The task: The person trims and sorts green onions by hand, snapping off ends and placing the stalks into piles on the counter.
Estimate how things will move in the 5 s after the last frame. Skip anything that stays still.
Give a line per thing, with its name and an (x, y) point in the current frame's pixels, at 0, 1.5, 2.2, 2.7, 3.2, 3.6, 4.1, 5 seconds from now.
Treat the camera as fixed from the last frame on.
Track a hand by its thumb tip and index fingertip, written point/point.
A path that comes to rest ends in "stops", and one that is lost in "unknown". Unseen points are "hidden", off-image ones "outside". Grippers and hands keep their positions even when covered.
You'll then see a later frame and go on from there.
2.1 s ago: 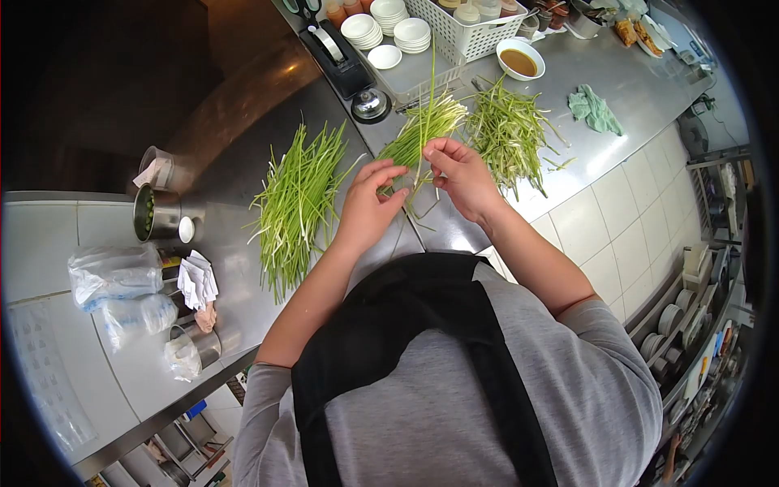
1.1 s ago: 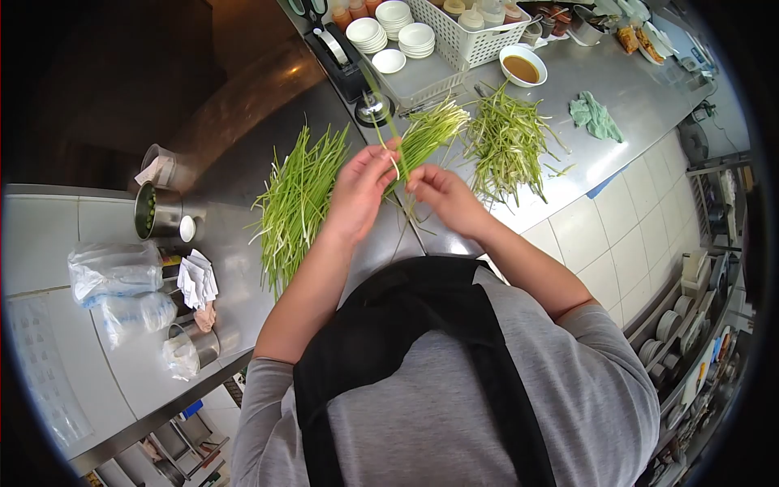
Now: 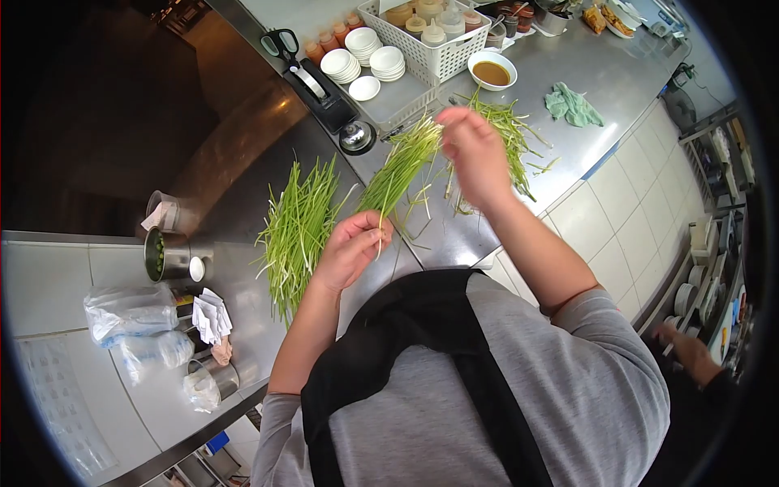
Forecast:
green onion stalk: (382, 213) (343, 217) hidden hidden hidden hidden hidden hidden
green onion stalk: hidden hidden hidden (392, 191) (341, 160) (321, 166) (316, 171) (377, 211)
left hand: (380, 235)/(383, 234) (346, 235)/(345, 234) (270, 242)/(266, 240) (394, 245)/(390, 232) (343, 167)/(341, 159) (304, 167)/(310, 162) (303, 175)/(309, 169) (375, 223)/(378, 231)
right hand: (444, 130)/(437, 113) (458, 139)/(449, 131) (427, 187)/(416, 180) (402, 174)/(399, 170) (370, 179)/(363, 166) (379, 182)/(381, 173) (362, 192)/(360, 180) (398, 191)/(392, 168)

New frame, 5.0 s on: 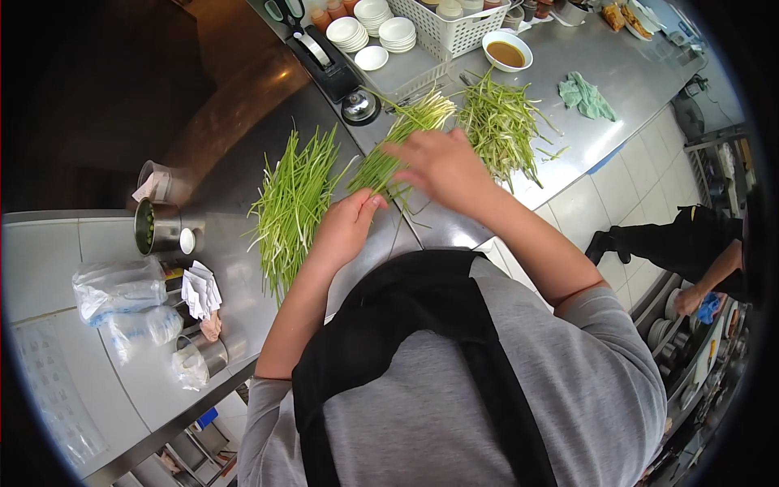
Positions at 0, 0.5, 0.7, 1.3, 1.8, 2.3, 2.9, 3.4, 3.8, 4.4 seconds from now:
green onion stalk: (380, 185) (309, 186) (314, 185) hidden hidden hidden hidden hidden hidden hidden
green onion stalk: hidden (413, 124) (413, 124) (413, 124) (351, 126) (302, 161) (290, 166) (306, 157) (334, 171) (311, 179)
left hand: (377, 197)/(379, 206) (280, 160)/(297, 161) (279, 158)/(298, 156) (289, 197)/(276, 184) (341, 166)/(353, 158) (313, 147)/(346, 145) (297, 151)/(332, 142) (317, 155)/(340, 149) (371, 175)/(374, 173) (344, 174)/(348, 169)
right hand: (404, 164)/(400, 140) (385, 174)/(375, 182) (357, 214)/(353, 222) (457, 137)/(458, 133) (390, 163)/(388, 163) (425, 155)/(415, 152) (376, 191)/(373, 193) (395, 174)/(384, 181) (391, 173)/(382, 186) (426, 140)/(416, 147)

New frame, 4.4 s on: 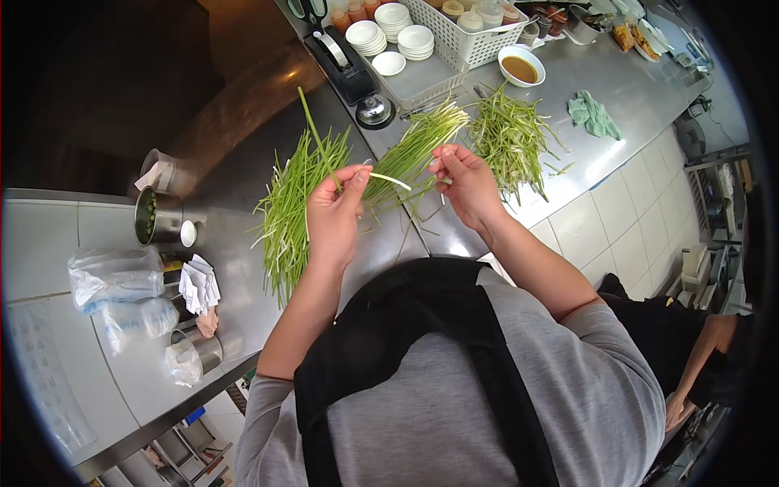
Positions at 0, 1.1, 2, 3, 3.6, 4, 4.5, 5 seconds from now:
green onion stalk: (335, 177) (387, 203) hidden hidden hidden hidden hidden hidden
left hand: (364, 175)/(367, 171) (379, 231)/(385, 239) (332, 200)/(325, 183) (381, 217)/(385, 217) (449, 157)/(449, 148) (351, 194)/(348, 184) (353, 221)/(350, 210) (411, 168)/(410, 158)
right hand: (444, 148)/(434, 154) (408, 174)/(394, 162) (400, 151)/(398, 142) (419, 179)/(417, 179) (539, 142)/(540, 139) (637, 150)/(615, 160) outside/(629, 449) (636, 485)/(628, 451)

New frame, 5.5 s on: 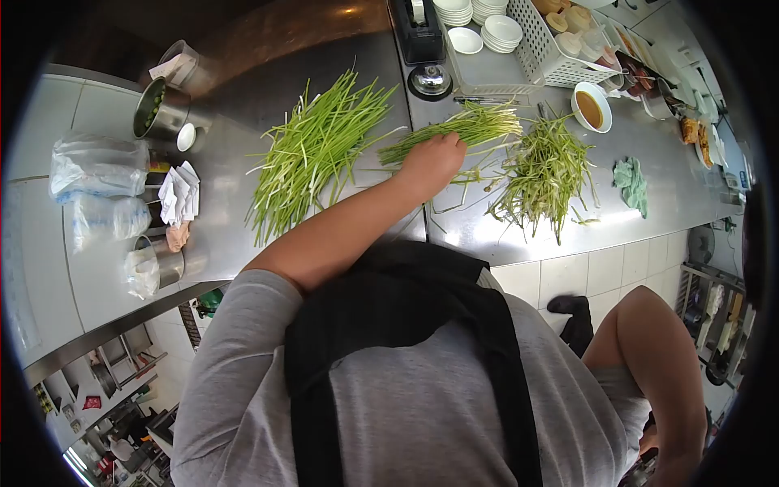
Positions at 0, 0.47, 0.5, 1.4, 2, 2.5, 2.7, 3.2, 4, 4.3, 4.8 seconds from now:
green onion stalk: hidden (463, 158) (461, 160) (444, 194) (455, 206) (446, 204) (460, 207) (447, 196) (393, 149) (392, 165) (384, 170)
left hand: (450, 160)/(454, 153) (444, 157)/(449, 149) (441, 159)/(447, 149) (416, 193)/(415, 201) (452, 211)/(449, 206) (445, 210)/(455, 205) (448, 208)/(458, 206) (437, 202)/(447, 207) (355, 111)/(374, 98) (371, 139)/(391, 130) (374, 143)/(393, 142)

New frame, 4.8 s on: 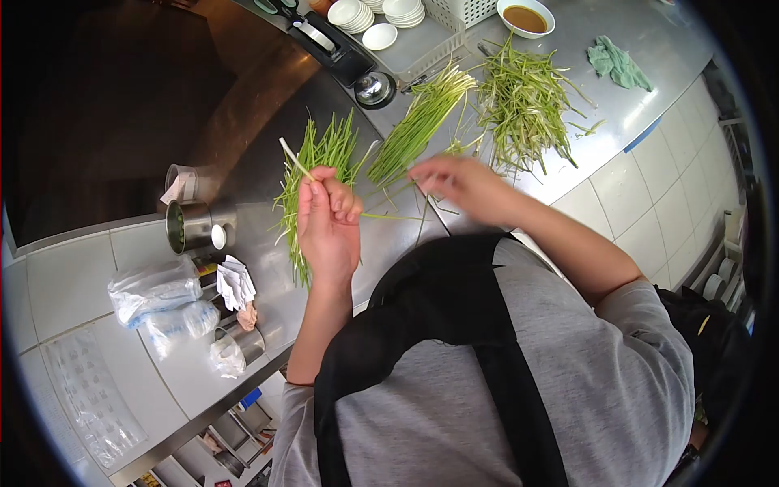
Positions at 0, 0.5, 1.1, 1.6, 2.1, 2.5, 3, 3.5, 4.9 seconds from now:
green onion stalk: (335, 198) (348, 217) (332, 200) hidden hidden hidden hidden hidden hidden
green onion stalk: hidden hidden hidden (421, 169) (421, 179) (423, 194) (406, 205) (360, 189) hidden
left hand: (314, 183)/(329, 173) (331, 202)/(348, 193) (323, 193)/(341, 184) (334, 196)/(312, 171) (409, 196)/(404, 188) (410, 211)/(405, 209) (390, 222)/(385, 219) (370, 203)/(370, 203) (312, 202)/(299, 187)
right hand: (422, 185)/(419, 180) (421, 228)/(413, 228) (411, 220)/(411, 227) (500, 108)/(488, 99) (456, 154)/(456, 151) (465, 130)/(466, 126) (468, 154)/(463, 140) (463, 124)/(449, 124) (479, 113)/(480, 106)

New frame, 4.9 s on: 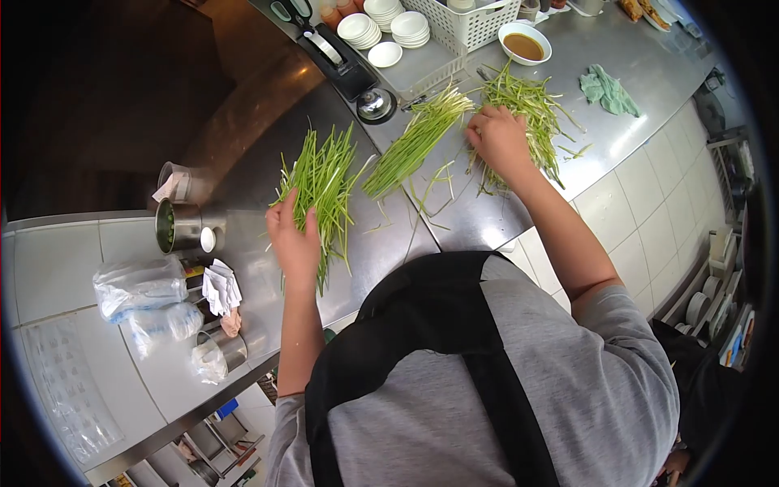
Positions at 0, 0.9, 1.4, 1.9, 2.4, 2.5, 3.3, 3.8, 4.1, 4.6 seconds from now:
green onion stalk: hidden (384, 180) (348, 185) hidden hidden hidden hidden hidden hidden hidden
green onion stalk: hidden hidden hidden hidden hidden hidden (409, 196) (386, 200) (344, 175) (317, 187)
left hand: (310, 208)/(298, 193) (396, 192)/(402, 190) (336, 162)/(349, 156) (263, 204)/(268, 192) (258, 228)/(242, 230) (250, 235)/(233, 238) (409, 199)/(410, 190) (389, 184)/(398, 183) (329, 162)/(347, 153) (307, 182)/(324, 172)
right hand: (475, 134)/(476, 127) (400, 134)/(376, 124) (417, 180)/(406, 184) (479, 130)/(476, 126) (462, 142)/(455, 136) (442, 176)/(435, 172) (427, 192)/(418, 182) (485, 127)/(477, 117) (414, 198)/(406, 191) (447, 131)/(438, 134)

